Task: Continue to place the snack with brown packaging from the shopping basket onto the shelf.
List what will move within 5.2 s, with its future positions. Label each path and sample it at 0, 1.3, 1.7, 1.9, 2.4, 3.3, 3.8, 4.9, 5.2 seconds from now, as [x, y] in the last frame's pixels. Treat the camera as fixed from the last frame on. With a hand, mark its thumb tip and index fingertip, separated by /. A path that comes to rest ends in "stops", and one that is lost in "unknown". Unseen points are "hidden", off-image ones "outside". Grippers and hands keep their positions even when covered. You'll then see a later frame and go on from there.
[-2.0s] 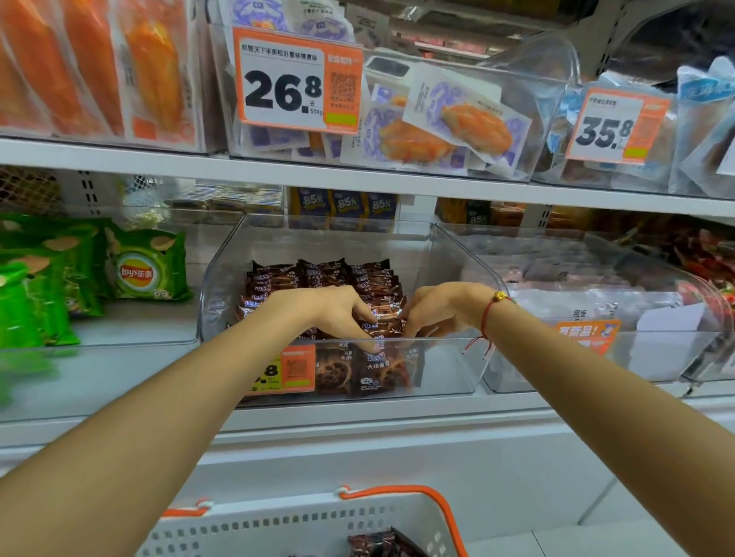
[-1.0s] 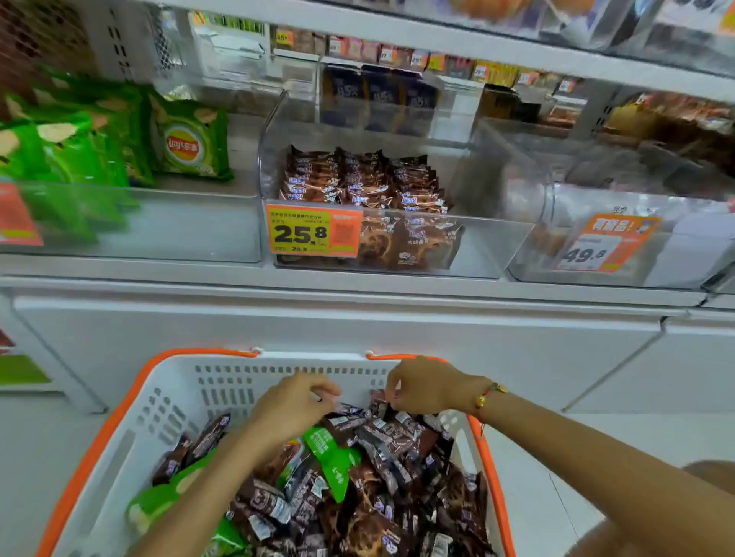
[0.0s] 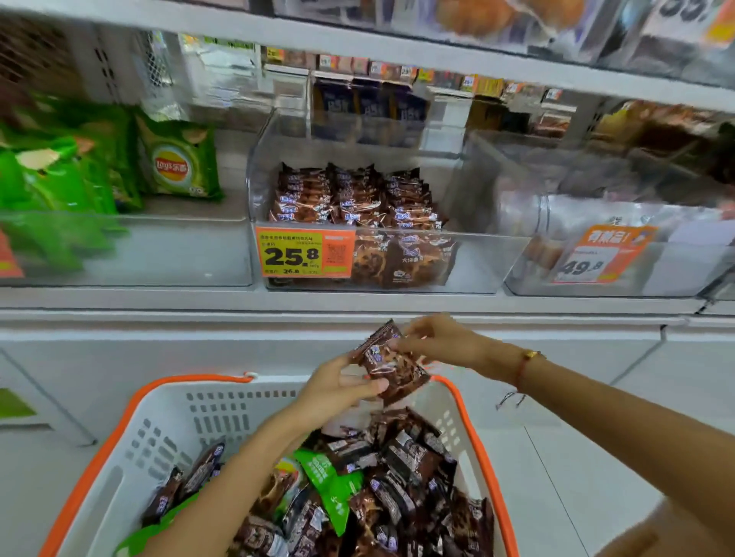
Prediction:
brown cookie packet: [390, 362] [454, 152] [442, 179] [439, 185] stops
brown cookie packet: hidden hidden hidden hidden hidden hidden [399, 473] [433, 238] [468, 214]
left hand: [388, 389]/[377, 360] [450, 150]/[445, 145] [440, 172]/[440, 164] [433, 171]/[438, 162] [431, 167]/[437, 162] [386, 403]/[396, 396] [373, 483]/[393, 470] [451, 251]/[432, 227] [471, 211]/[469, 190]
right hand: [388, 346]/[395, 350] [508, 183]/[500, 156] [504, 186]/[502, 149] [502, 186]/[503, 145] [501, 188]/[502, 149] [445, 412]/[432, 409] [432, 465]/[406, 435] [466, 244]/[462, 223] [492, 208]/[486, 172]

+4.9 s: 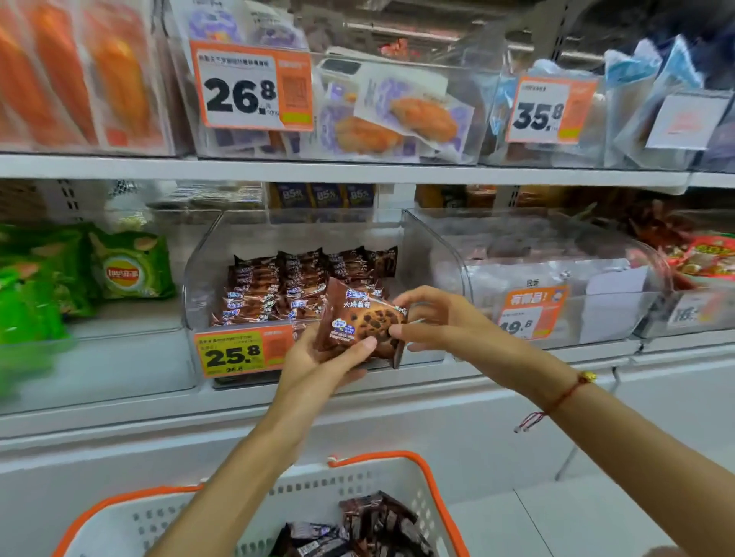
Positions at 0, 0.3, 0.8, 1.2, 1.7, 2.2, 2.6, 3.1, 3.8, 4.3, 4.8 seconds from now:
brown cookie packet: [363, 325] [391, 299] [388, 227] [388, 254] [389, 263] [388, 262] [381, 264] stops
brown cookie packet: hidden hidden hidden hidden hidden hidden hidden hidden [358, 544] [339, 405] [376, 318]
left hand: [375, 340]/[360, 317] [388, 301]/[386, 281] [391, 232]/[374, 225] [386, 256]/[377, 244] [382, 258]/[382, 247] [374, 253]/[384, 243] [372, 283]/[383, 276] [338, 551]/[345, 530] [341, 545]/[341, 516] [331, 421]/[327, 404] [378, 319]/[354, 262]
right hand: [390, 330]/[388, 308] [410, 294]/[402, 261] [436, 260]/[437, 231] [442, 258]/[435, 231] [433, 259]/[434, 230] [432, 261]/[436, 228] [426, 299]/[423, 270] [374, 519]/[369, 513] [357, 518]/[366, 525] [346, 379]/[355, 368] [380, 328]/[375, 288]

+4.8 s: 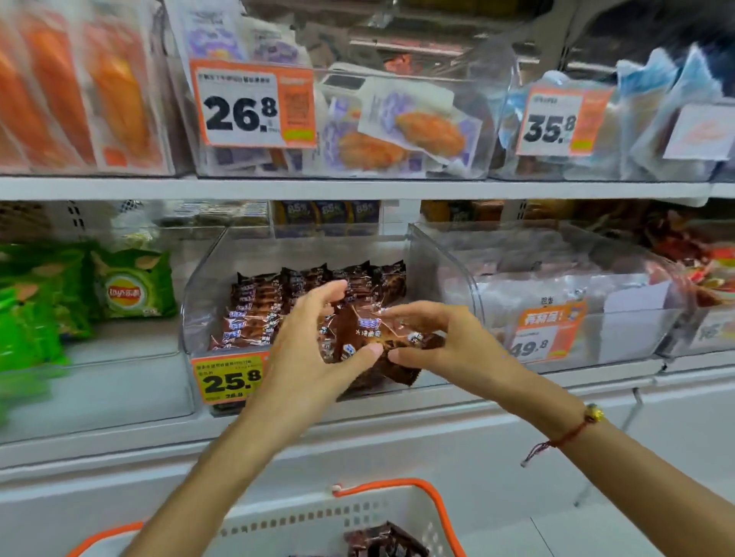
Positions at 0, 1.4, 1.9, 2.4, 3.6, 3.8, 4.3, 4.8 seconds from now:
brown cookie packet: [382, 341] [403, 280] [402, 289] [399, 289] [399, 289] [399, 289] [399, 289] hidden
brown cookie packet: hidden hidden hidden hidden outside outside [324, 446] [357, 262]
left hand: [384, 343]/[358, 282] [387, 274]/[394, 258] [399, 287]/[406, 269] [401, 281]/[412, 266] outside outside [319, 467]/[324, 446] [357, 285]/[355, 274]
right hand: [387, 352]/[381, 308] [454, 285]/[449, 245] [452, 287]/[448, 247] [457, 314]/[461, 281] outside outside [351, 475]/[351, 466] [414, 295]/[400, 286]

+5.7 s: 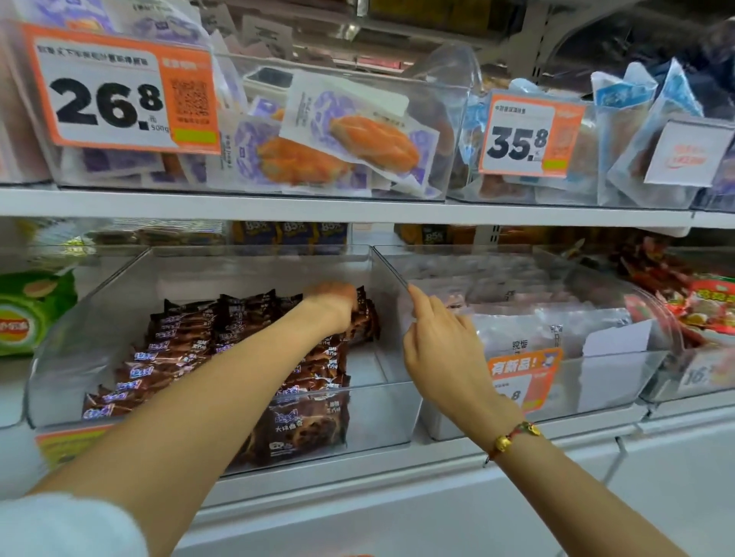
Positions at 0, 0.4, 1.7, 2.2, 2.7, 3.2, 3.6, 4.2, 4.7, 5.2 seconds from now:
brown cookie packet: [361, 319] [363, 324] [350, 340] [350, 340] [350, 340] [350, 340] hidden hidden hidden hidden
brown cookie packet: hidden hidden hidden outside outside [257, 540] [288, 390] [356, 319] [364, 331] [365, 337]
left hand: [350, 318]/[352, 302] [356, 327]/[358, 308] outside outside outside [224, 544]/[238, 517] [280, 404]/[269, 383] [357, 319]/[345, 293] [361, 330]/[360, 301] [359, 328]/[370, 317]
right hand: [413, 325]/[409, 282] [413, 323]/[409, 278] outside outside outside outside/[274, 536] [289, 383]/[296, 371] [415, 328]/[409, 288] [410, 326]/[406, 287] [411, 325]/[404, 285]

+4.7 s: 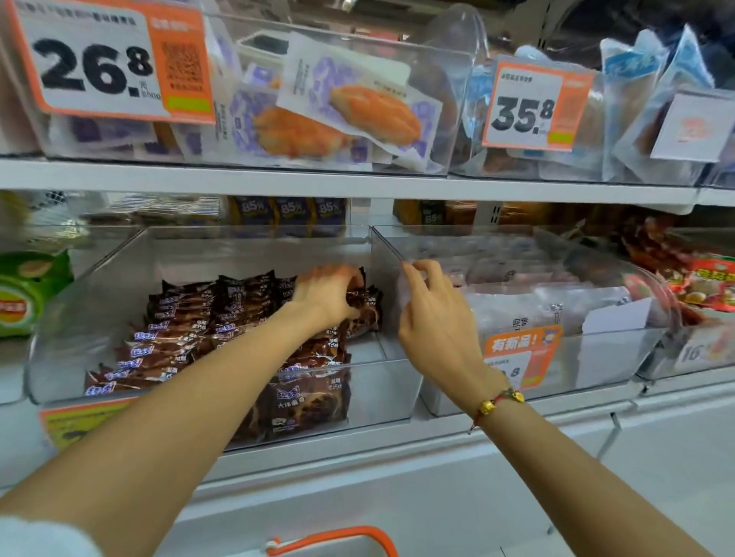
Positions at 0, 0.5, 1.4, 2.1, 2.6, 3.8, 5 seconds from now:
brown cookie packet: hidden hidden hidden outside outside [322, 358] [366, 327]
left hand: [361, 310]/[360, 282] [358, 308]/[369, 298] [275, 548]/[295, 504] outside outside [295, 360]/[305, 354] [360, 323]/[369, 300]
right hand: [409, 305]/[405, 267] [410, 304]/[404, 264] outside outside outside [337, 329]/[333, 313] [418, 318]/[416, 261]

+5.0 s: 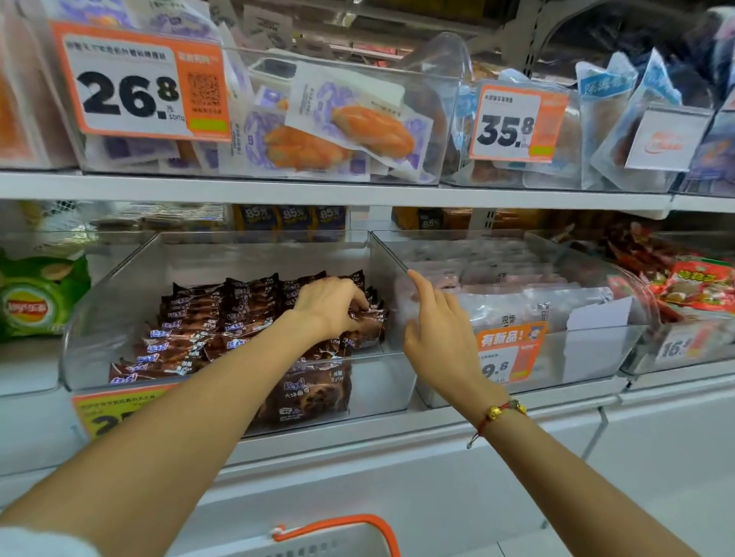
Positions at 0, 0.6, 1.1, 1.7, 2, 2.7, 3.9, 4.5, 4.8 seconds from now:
brown cookie packet: hidden hidden hidden outside outside outside [354, 333] [364, 329] [369, 333]
left hand: [359, 321]/[368, 300] [356, 312]/[367, 288] [245, 556]/[258, 546] outside outside outside [353, 333]/[350, 298] [360, 340]/[355, 313] [365, 331]/[364, 302]
right hand: [413, 316]/[412, 262] [414, 331]/[412, 282] outside outside outside outside [370, 344]/[364, 312] [411, 323]/[421, 268] [414, 326]/[420, 270]

